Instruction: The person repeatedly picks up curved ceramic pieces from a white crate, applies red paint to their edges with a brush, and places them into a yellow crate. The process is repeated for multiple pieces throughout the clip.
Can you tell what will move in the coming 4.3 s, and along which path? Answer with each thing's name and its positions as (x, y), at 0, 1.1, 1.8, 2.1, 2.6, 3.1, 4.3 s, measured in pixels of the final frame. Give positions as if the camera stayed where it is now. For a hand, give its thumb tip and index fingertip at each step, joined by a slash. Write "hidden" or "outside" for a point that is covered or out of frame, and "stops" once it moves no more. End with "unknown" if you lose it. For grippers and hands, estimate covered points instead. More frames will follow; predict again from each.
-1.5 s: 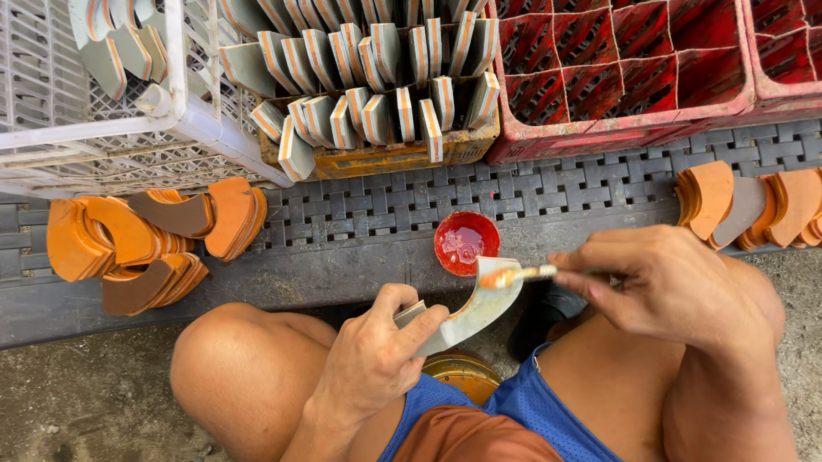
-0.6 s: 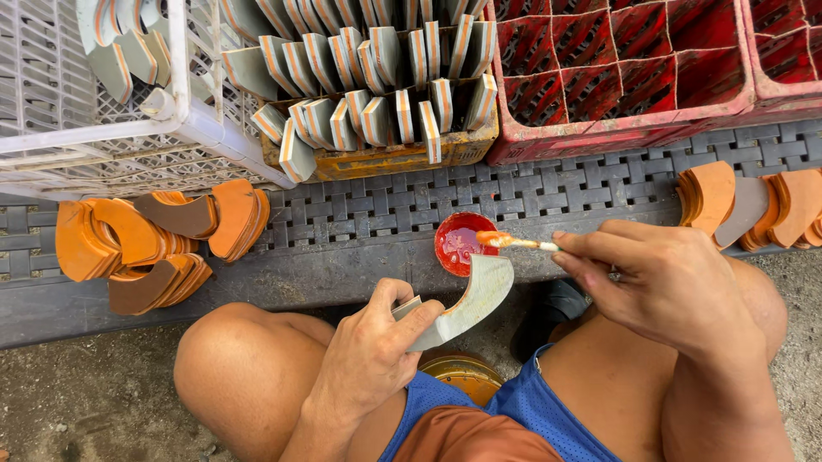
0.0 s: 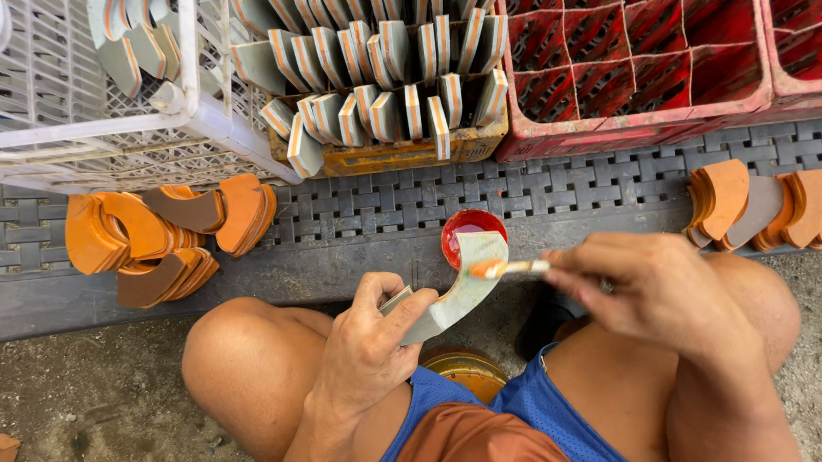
curved grey ceramic piece: (460, 293) (443, 272) (445, 276) (454, 276) (452, 276) (437, 277) (443, 158)
green and white toothbrush: (529, 267) (491, 297) (483, 305) (486, 289) (485, 296) (525, 245) (599, 189)
left hand: (413, 331)/(427, 294) (415, 312)/(396, 279) (413, 315)/(399, 267) (415, 320)/(407, 271) (412, 321)/(404, 271) (411, 313)/(394, 272) (443, 230)/(419, 210)
right hand: (562, 279)/(556, 262) (514, 307)/(512, 285) (506, 319)/(502, 296) (517, 311)/(509, 288) (517, 319)/(511, 296) (549, 265)/(553, 251) (610, 209)/(613, 189)

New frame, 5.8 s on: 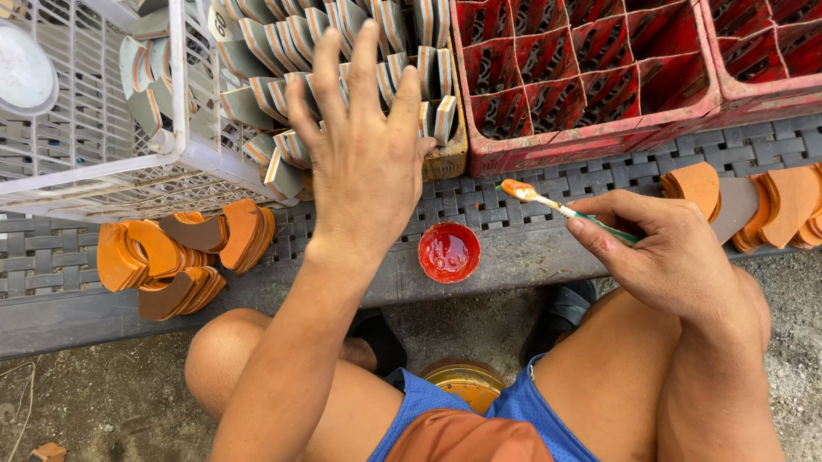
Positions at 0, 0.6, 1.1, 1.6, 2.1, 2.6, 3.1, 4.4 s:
green and white toothbrush: (565, 210) (561, 219) (546, 226) (539, 232) (577, 248) (623, 262) (591, 273) (614, 283)
yellow crate of grey pieces: (360, 83) (360, 83) (360, 83) (360, 83) (360, 83) (333, 57) (346, 6) (347, 6)
red bottle crate: (581, 71) (581, 71) (581, 71) (581, 71) (581, 71) (581, 71) (581, 71) (585, 26)
left hand: (433, 150)/(413, 96) (417, 136)/(411, 71) (335, 247)/(337, 213) (378, 294)/(366, 254) (370, 256)/(366, 249) (396, 158)/(399, 155) (383, 95)/(385, 93) (529, 162)/(538, 150)
right hand: (575, 229)/(573, 211) (569, 234)/(564, 215) (555, 239)/(555, 225) (542, 244)/(547, 230) (572, 270)/(580, 244) (593, 284)/(615, 276) (585, 300)/(596, 293) (609, 310)/(625, 306)

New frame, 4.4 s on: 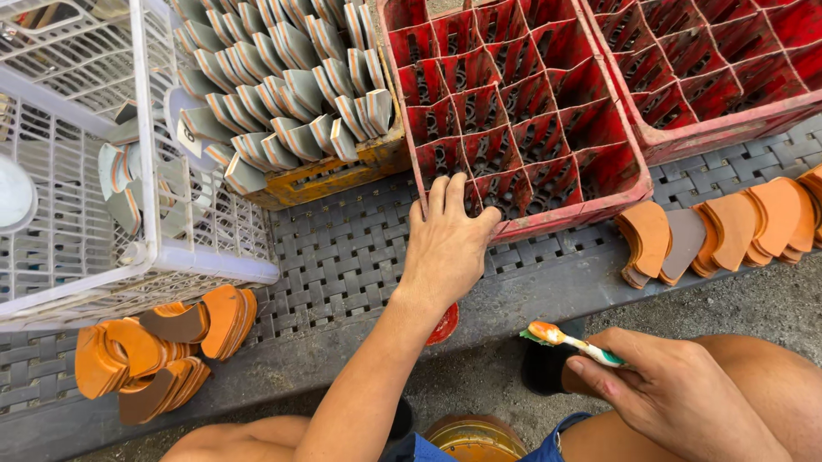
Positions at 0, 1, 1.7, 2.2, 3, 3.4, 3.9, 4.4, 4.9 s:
green and white toothbrush: (581, 345) (567, 355) (632, 283) (713, 306) (569, 310) (541, 328) (528, 339) (512, 339) (511, 323)
white plastic crate: (116, 180) (116, 180) (116, 180) (116, 180) (116, 180) (116, 180) (116, 180) (44, 219) outside
left hand: (484, 233)/(491, 221) (441, 353)/(408, 270) (370, 399)/(368, 371) (514, 340)/(505, 304) (384, 372)/(377, 348) (392, 384)/(384, 359) outside/(75, 328) (76, 258)/(91, 251) outside
right hand: (580, 375)/(595, 368) (570, 382)/(591, 378) (611, 307)/(626, 301) (684, 316)/(693, 309) (561, 336)/(564, 311) (541, 350)/(542, 327) (523, 356)/(526, 335) (513, 357)/(513, 335) (512, 344)/(510, 322)

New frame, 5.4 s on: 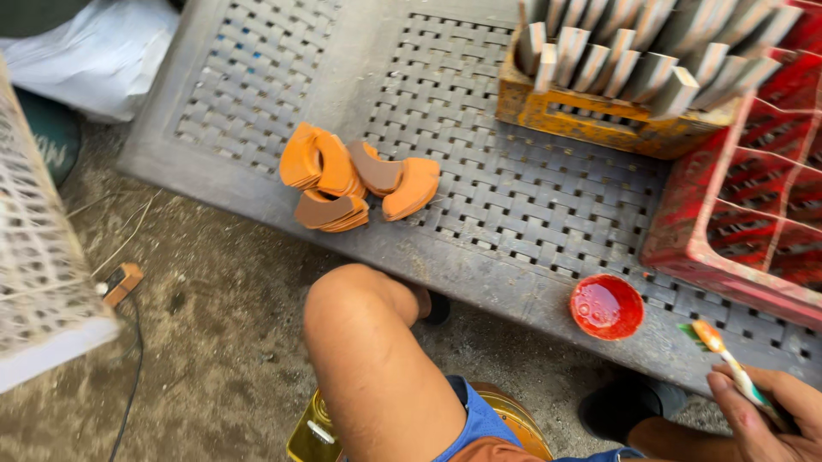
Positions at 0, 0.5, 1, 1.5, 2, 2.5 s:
green and white toothbrush: (735, 368) (738, 367) (764, 402) (775, 437) (795, 186) (657, 7)
yellow crate of grey pieces: (636, 71) (636, 71) (636, 71) (659, 58) (596, 12) outside
white plastic crate: (36, 257) (257, 304) (257, 304) (257, 304) (257, 304) hidden
left hand: (64, 257)/(96, 248) (234, 227)/(254, 222) (532, 246)/(543, 251) (568, 100)/(588, 104) (486, 32)/(515, 13) (436, 42)/(452, 37)
right hand: (719, 386)/(725, 382) (726, 391)/(739, 376) (752, 418)/(765, 406) (763, 454)/(771, 434) (738, 210)/(711, 206) (628, 19)/(606, 20)

